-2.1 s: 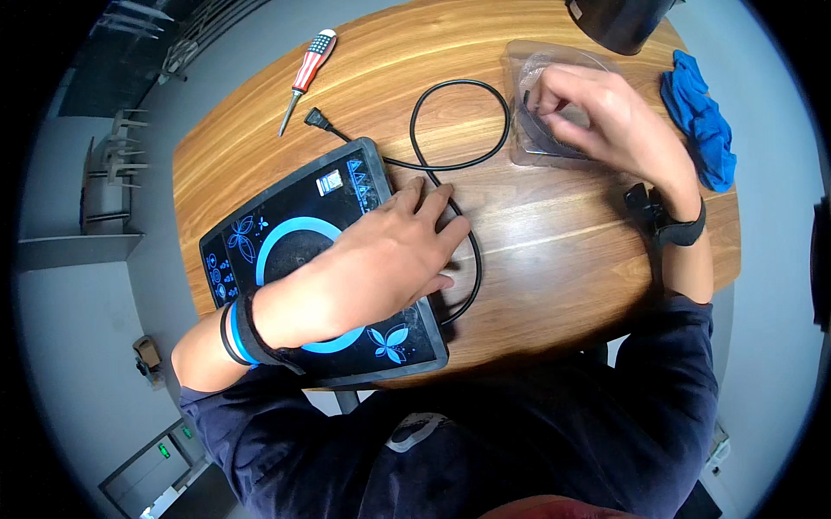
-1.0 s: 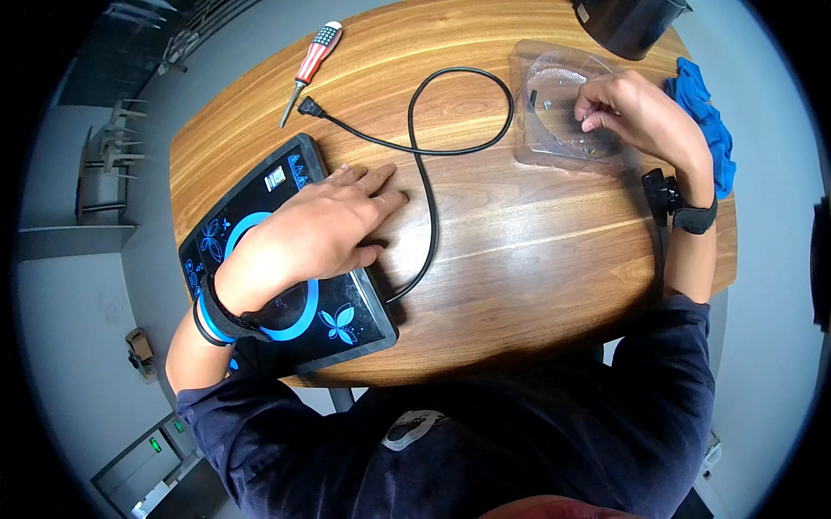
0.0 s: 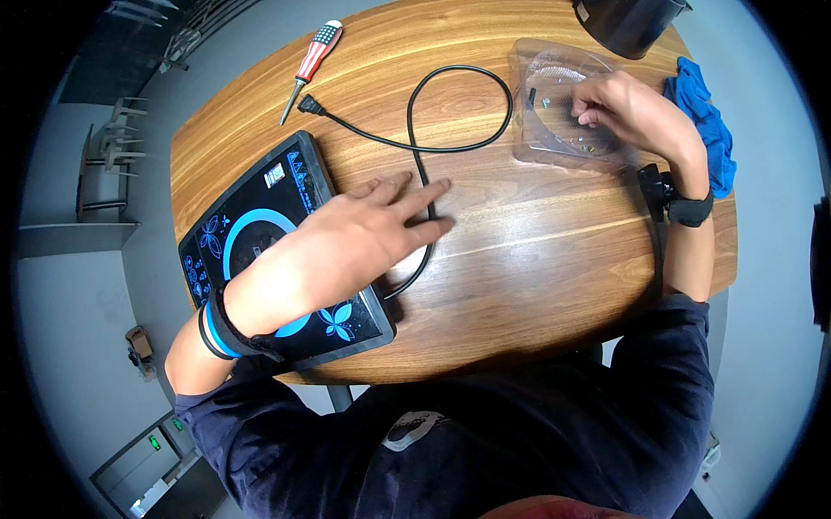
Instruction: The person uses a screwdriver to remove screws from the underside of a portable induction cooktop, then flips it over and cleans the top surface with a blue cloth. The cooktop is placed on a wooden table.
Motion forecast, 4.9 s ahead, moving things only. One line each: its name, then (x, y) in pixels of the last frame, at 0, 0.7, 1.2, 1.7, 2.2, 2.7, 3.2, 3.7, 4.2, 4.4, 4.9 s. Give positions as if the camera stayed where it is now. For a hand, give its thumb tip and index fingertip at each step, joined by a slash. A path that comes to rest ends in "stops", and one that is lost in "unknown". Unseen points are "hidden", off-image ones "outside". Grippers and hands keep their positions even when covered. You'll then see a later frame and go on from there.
clear plastic tray: (570, 105) (570, 105) (570, 105) (570, 105) (606, 125) (601, 146) (555, 151) (516, 139) (525, 119) (538, 98) (605, 55)
black electric kettle: (627, 22) (627, 22) (627, 22) (627, 22) (627, 22) (627, 22) (627, 22) (691, 58) (722, 152) (730, 189) (742, 226)
left hand: (391, 251)/(446, 214) (393, 257)/(426, 223) (395, 278)/(426, 218) (394, 267)/(406, 211) (380, 246)/(394, 192) (396, 241)/(430, 182) (494, 213)/(500, 177) (462, 185)/(452, 158) (483, 165)/(474, 146) (505, 135)/(492, 123) (591, 85)/(585, 65)
right hand: (581, 116)/(589, 111) (562, 130)/(567, 121) (474, 212)/(446, 149) (445, 204)/(432, 170) (513, 193)/(501, 156) (581, 195)/(581, 170) (638, 39)/(648, 20) (681, 33)/(690, 19) (724, 141)/(723, 113) (735, 187)/(733, 155) (720, 213)/(719, 176)

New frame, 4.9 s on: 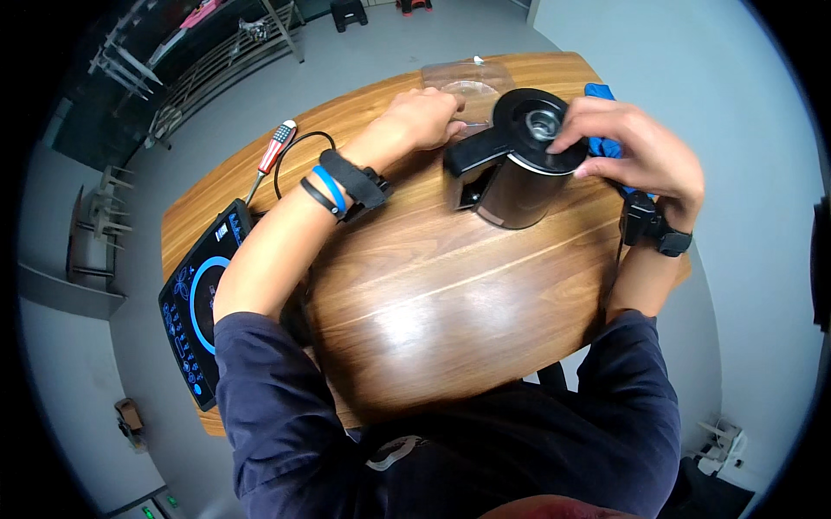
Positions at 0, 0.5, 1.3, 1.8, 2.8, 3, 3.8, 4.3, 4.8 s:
clear plastic tray: (467, 96) (483, 97) (466, 101) (481, 98) (342, 125) stops
black electric kettle: (527, 158) (406, 179) (417, 172) (421, 171) (446, 163) (456, 159) (463, 157) (466, 153) (473, 154)
blue cloth: (604, 138) (604, 138) (604, 138) (604, 138) (624, 177) (586, 164) (445, 201) (404, 236) (458, 190)
left hand: (457, 127)/(453, 111) (415, 111)/(417, 104) (432, 204)/(405, 112) (424, 205)/(387, 117) (373, 221)/(336, 162) (378, 219)/(343, 160) (358, 219)/(347, 158) (381, 211)/(348, 160) (386, 210)/(348, 160)
right hand: (580, 181)/(562, 146) (451, 198)/(433, 170) (482, 138)/(465, 111) (529, 107)/(523, 95) (649, 114)/(647, 90) (606, 82)/(608, 49) (434, 133)/(418, 106) (436, 174)/(395, 157) (455, 117)/(430, 96)

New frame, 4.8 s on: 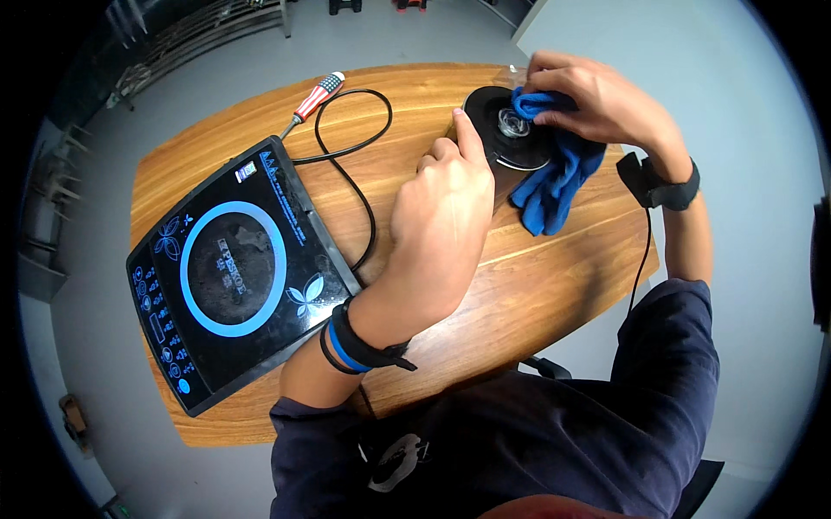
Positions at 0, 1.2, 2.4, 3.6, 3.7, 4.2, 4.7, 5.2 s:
blue cloth: (558, 169) (547, 180) (492, 94) (557, 175) (562, 180) (553, 185) (540, 194) (545, 178)
left hand: (480, 174)/(452, 119) (467, 175)/(454, 121) (482, 176)/(456, 124) (439, 188)/(443, 121) stops
right hand: (545, 114)/(531, 91) (507, 96)/(497, 86) (537, 155)/(524, 147) (549, 163)/(538, 133) (556, 157)/(540, 131) (544, 158)/(541, 135) (515, 144)/(500, 123) (482, 84)/(508, 91)

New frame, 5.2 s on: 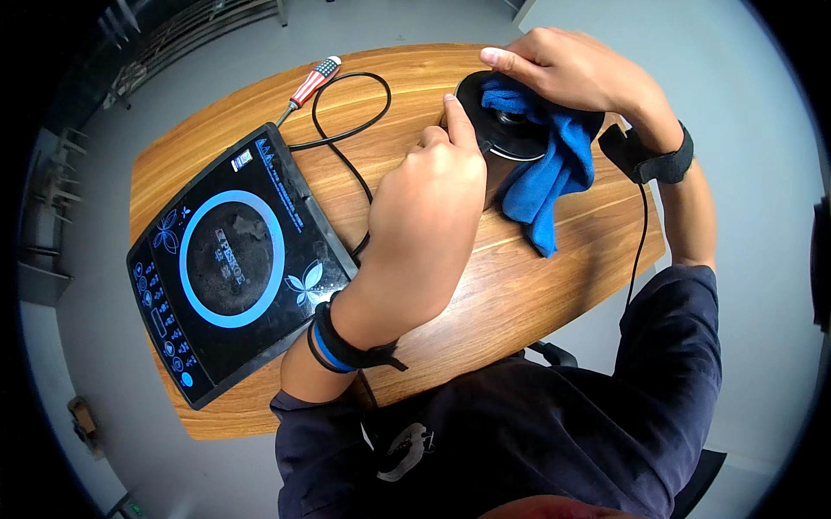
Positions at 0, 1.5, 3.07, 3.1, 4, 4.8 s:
blue cloth: (545, 158) (546, 181) (511, 110) (515, 110) (547, 131) (528, 181)
left hand: (439, 168)/(442, 107) (432, 175)/(441, 105) (435, 185)/(440, 117) (441, 185)/(440, 117) (447, 186)/(440, 108) (454, 193)/(437, 114)
right hand: (479, 64)/(506, 71) (540, 174)/(521, 132) (531, 137)/(534, 133) (536, 140)/(542, 139) (532, 103)/(524, 78) (533, 217)/(521, 189)

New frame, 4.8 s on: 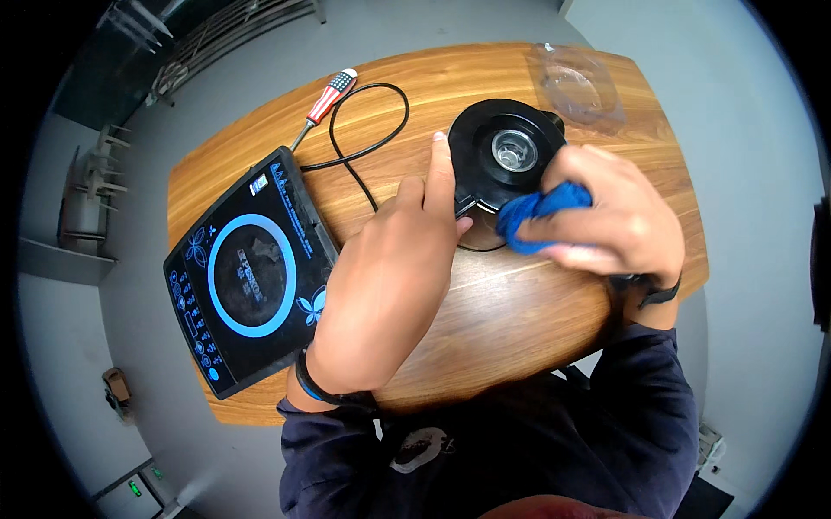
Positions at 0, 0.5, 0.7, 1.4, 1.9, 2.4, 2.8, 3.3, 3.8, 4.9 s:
black electric kettle: (503, 169) (489, 175) (492, 179) (492, 177) (485, 175) (489, 182) (487, 182) (494, 169) (480, 164) (480, 151)
blue cloth: (539, 215) (511, 179) (548, 183) (566, 181) (534, 192) (550, 211) (558, 209) (562, 198) (553, 187) (559, 175)
left hand: (458, 226)/(438, 139) (462, 224)/(435, 162) (466, 215)/(437, 158) (457, 213)/(429, 150) (452, 215)/(422, 154) (458, 220)/(429, 156) (463, 219)/(435, 152) (475, 236)/(441, 156) (462, 220)/(450, 122) (480, 195)/(447, 110)
right hand: (541, 257)/(530, 224) (490, 167)/(481, 141) (490, 95)/(486, 68) (549, 134)/(552, 109) (521, 200)/(520, 167) (531, 229)/(522, 172) (525, 200)/(548, 153) (549, 114)/(552, 86) (527, 109)/(517, 74) (543, 157)/(535, 78)

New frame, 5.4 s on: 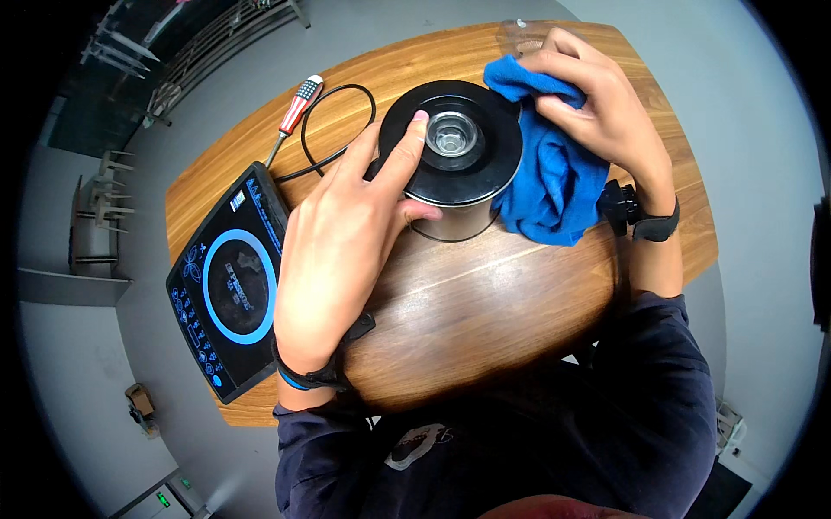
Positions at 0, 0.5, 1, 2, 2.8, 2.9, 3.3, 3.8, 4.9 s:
black electric kettle: (451, 157) (451, 161) (452, 161) (449, 162) (442, 174) (441, 174) (443, 179) (439, 181) (440, 164)
blue cloth: (548, 161) (557, 165) (555, 163) (558, 171) (555, 181) (554, 174) (565, 170) (555, 162) (542, 209)
left hand: (418, 208)/(424, 114) (408, 210)/(424, 128) (409, 209)/(424, 127) (418, 209)/(431, 125) (424, 207)/(418, 134) (425, 206)/(417, 133) (415, 206)/(411, 143) (413, 206)/(421, 139) (426, 188)/(408, 126)
right hand: (543, 98)/(525, 69) (532, 128)/(523, 96) (530, 132)/(516, 99) (539, 130)/(537, 104) (526, 114)/(525, 92) (525, 111)/(526, 87) (554, 129)/(535, 98) (536, 98)/(523, 74) (521, 249)/(513, 162)

